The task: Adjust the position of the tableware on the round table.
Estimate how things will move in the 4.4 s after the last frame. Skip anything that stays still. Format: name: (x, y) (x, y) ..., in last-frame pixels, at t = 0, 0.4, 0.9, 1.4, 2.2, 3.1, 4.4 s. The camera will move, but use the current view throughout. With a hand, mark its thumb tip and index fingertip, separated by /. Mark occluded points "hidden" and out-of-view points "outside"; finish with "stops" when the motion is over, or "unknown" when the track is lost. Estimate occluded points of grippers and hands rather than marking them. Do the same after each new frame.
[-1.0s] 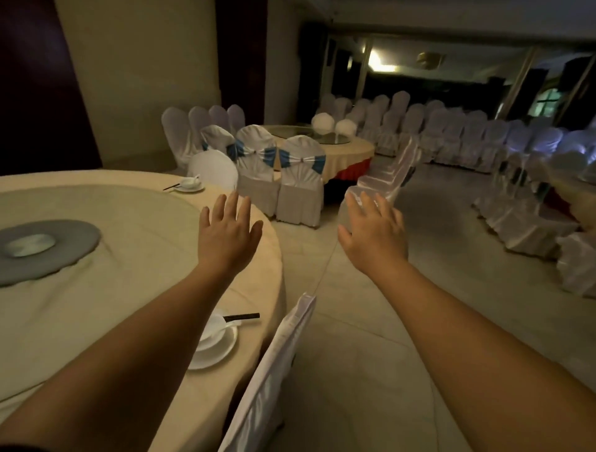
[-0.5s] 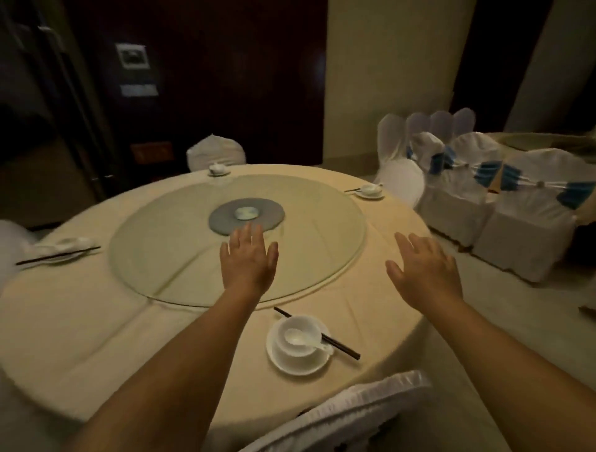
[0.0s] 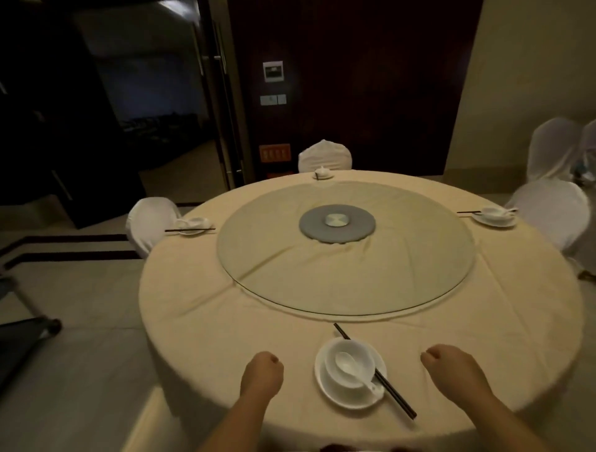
white ceramic soup spoon: (356, 372) (356, 372) (356, 372) (356, 372) (345, 374) (346, 383) (346, 383)
pair of black chopsticks: (376, 372) (376, 372) (376, 372) (376, 372) (376, 372) (376, 372) (362, 373)
left hand: (275, 366)/(277, 367) (315, 374)/(306, 372) (318, 377)/(317, 379) (314, 380)/(313, 380) stops
right hand: (426, 358)/(430, 377) (413, 368)/(415, 385) (388, 372)/(392, 383) (383, 376)/(378, 386) (357, 393)/(363, 390) (386, 387)/(399, 391) (371, 414)/(379, 416)

